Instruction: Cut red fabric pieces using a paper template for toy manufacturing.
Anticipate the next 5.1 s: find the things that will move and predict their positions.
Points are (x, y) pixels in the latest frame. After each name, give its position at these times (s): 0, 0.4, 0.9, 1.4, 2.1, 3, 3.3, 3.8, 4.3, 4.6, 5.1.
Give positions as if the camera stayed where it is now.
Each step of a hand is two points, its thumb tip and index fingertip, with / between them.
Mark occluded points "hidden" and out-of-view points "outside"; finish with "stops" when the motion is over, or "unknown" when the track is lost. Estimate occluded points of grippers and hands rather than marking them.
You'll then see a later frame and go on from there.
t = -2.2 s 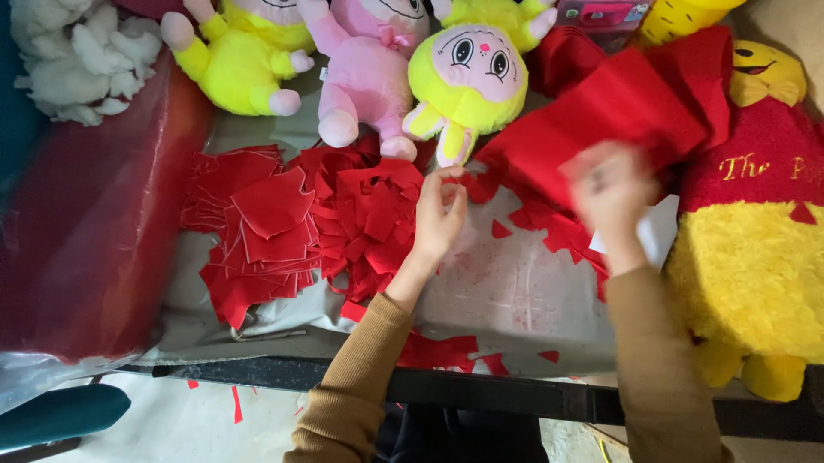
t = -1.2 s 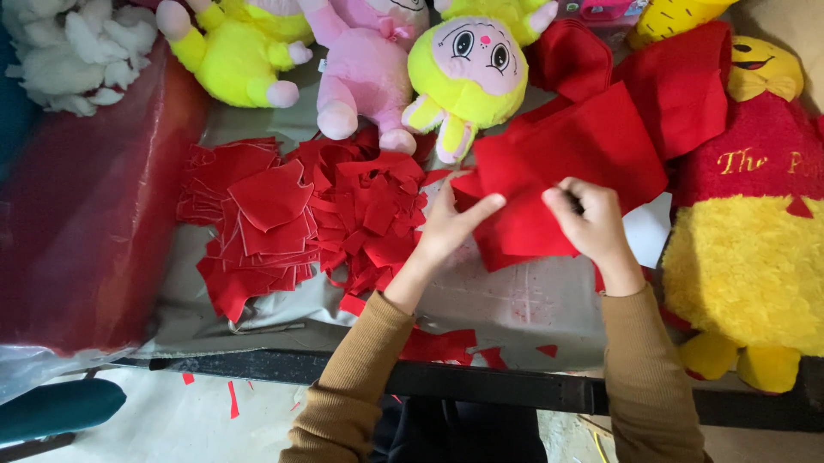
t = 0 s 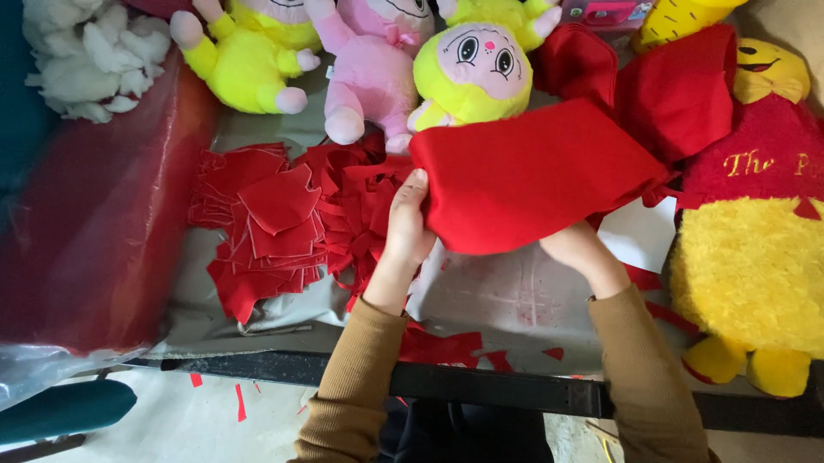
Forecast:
long red fabric strip: (538, 174) (564, 170) (557, 203) (559, 186) (560, 202) (538, 173) (560, 174) (541, 173) (533, 182) (543, 171) (532, 173)
black thread snips: hidden hidden hidden hidden hidden (575, 201) (632, 159) (605, 182) (592, 148) (632, 84) (535, 228)
left hand: (426, 171)/(440, 173) (460, 213)/(479, 214) (482, 229)/(483, 224) (459, 293)/(491, 270) (499, 254)/(491, 254) (461, 209)/(468, 203) (478, 228)/(485, 227) (489, 223)/(487, 205) (512, 242)/(500, 220) (494, 234)/(476, 218) (485, 218)/(469, 214)
right hand: (518, 240)/(519, 252) (522, 235)/(525, 237) (554, 272)/(561, 264) (571, 223)/(585, 208) (636, 236)/(640, 236) (570, 232)/(574, 168) (629, 167)/(641, 147) (584, 174)/(613, 172) (579, 150)/(600, 123) (618, 79)/(635, 53) (514, 231)/(535, 205)

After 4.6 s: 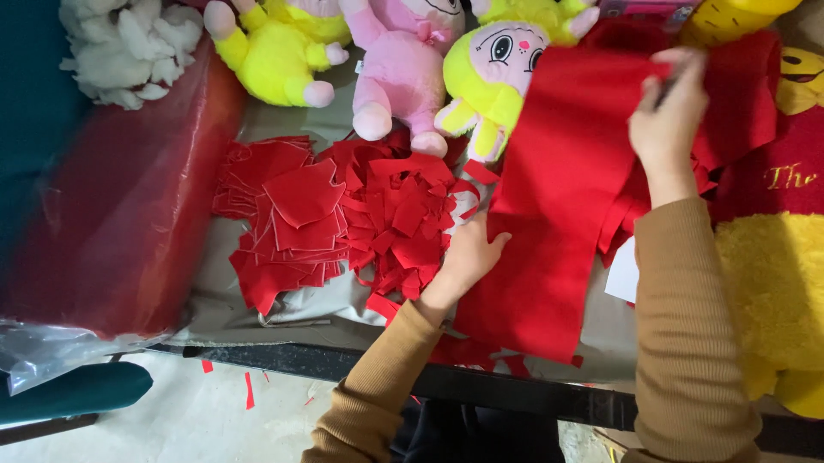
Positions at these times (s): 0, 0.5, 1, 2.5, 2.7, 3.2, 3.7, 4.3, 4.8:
long red fabric strip: (566, 174) (555, 175) (546, 183) (555, 190) stops
white paper template: (624, 273) (624, 273) (624, 273) (624, 273) (651, 275) (650, 272) (658, 241) (538, 293) (535, 289)
black thread snips: (664, 87) (556, 230) (587, 192) (671, 235) (675, 239) (667, 244) (723, 219) (566, 258) (596, 269)
left hand: (511, 236)/(492, 219) (502, 219)/(486, 214) (507, 230)/(479, 208) (555, 289)/(555, 228) (583, 335)/(593, 295) (488, 231)/(465, 192) (541, 227)/(535, 207) (524, 307)/(540, 255) (522, 312)/(534, 262)
right hand: (650, 82)/(670, 56) (532, 234)/(556, 208) (582, 196)/(584, 176) (637, 265)/(696, 238) (637, 266)/(687, 240) (644, 265)/(693, 241) (682, 220)/(694, 204) (544, 270)/(560, 265) (567, 282)/(582, 272)

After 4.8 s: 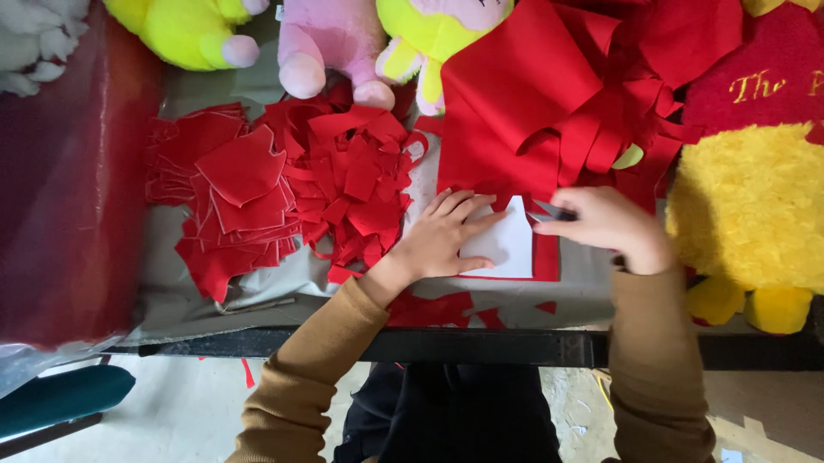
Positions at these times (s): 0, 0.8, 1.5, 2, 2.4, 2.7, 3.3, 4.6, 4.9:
long red fabric strip: (509, 131) (509, 131) (509, 131) (509, 131) (509, 131) (513, 121) (515, 101) (520, 118) (520, 118)
white paper template: (502, 242) (504, 243) (504, 243) (507, 242) (510, 241) (510, 241) (513, 209) stops
black thread snips: (556, 213) (609, 212) stops
yellow tailor's chalk: (628, 157) (637, 155) (578, 190) (547, 220) (528, 195) (512, 144) (517, 124) (550, 195) (538, 215)
left hand: (494, 266)/(504, 213) (494, 263)/(507, 216) (495, 266)/(507, 218) (497, 269)/(512, 218) (506, 278)/(510, 220) (504, 271)/(510, 216) (506, 243)/(514, 187) stops
right hand: (538, 230)/(554, 217) (631, 163)/(644, 159) (586, 174)/(586, 168) (536, 215)/(542, 211) (526, 185)/(519, 173) (512, 136)/(515, 141) (528, 118)/(529, 108) (544, 189)/(552, 186) (536, 215)/(541, 213)

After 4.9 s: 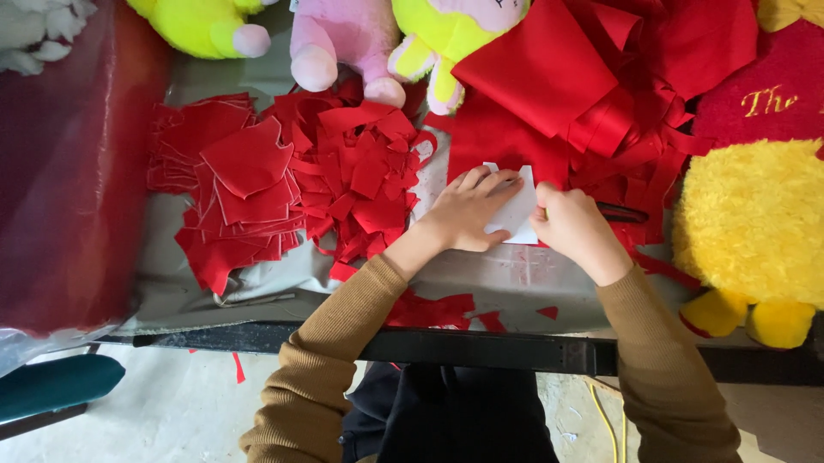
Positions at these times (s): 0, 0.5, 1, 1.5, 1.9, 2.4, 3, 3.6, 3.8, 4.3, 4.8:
yellow tailor's chalk: (541, 213) (550, 209) (561, 203) (554, 196) (545, 238) (567, 188) (555, 192) (545, 158) (545, 152) (548, 152) (538, 155)
left hand: (505, 238)/(519, 186) (504, 239)/(518, 186) (506, 239)/(517, 188) (515, 240)/(519, 184) (515, 241)/(518, 185) (518, 238)/(520, 184) (520, 238)/(522, 181) (520, 238)/(523, 182) (519, 238)/(523, 181) (519, 239)/(522, 180) (526, 238)/(529, 176)
right hand: (539, 214)/(543, 213) (549, 214)/(550, 214) (562, 199)/(567, 191) (551, 196)/(559, 190) (543, 240)/(543, 239) (568, 186)/(576, 173) (552, 191)/(560, 183) (538, 159)/(545, 153) (537, 154)/(545, 148) (556, 154)/(557, 144) (539, 150)/(539, 153)

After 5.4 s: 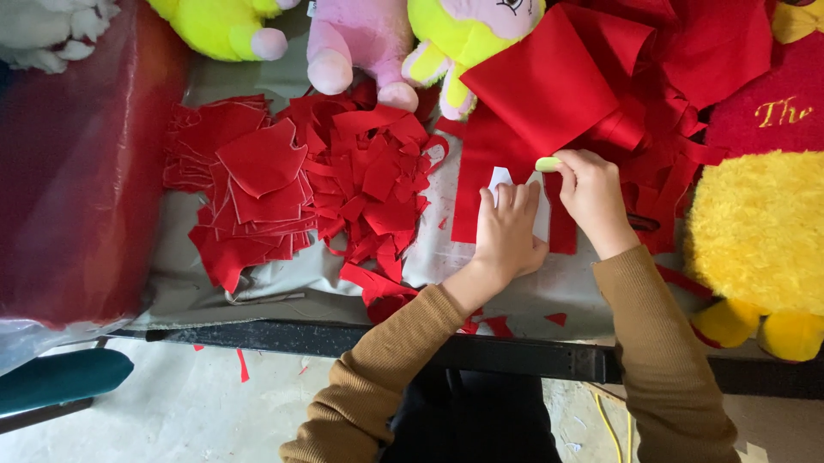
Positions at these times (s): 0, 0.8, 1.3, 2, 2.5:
yellow tailor's chalk: (548, 163) (509, 160) (492, 159) (518, 159) (508, 159)
left hand: (531, 244)/(532, 184) (533, 245)/(528, 191) (535, 246)/(527, 195) (537, 250)/(528, 204) (536, 248)/(531, 204)
right hand: (556, 163)/(553, 163) (515, 157)/(512, 157) (496, 153)/(497, 158) (522, 160)/(520, 152) (513, 159)/(515, 162)

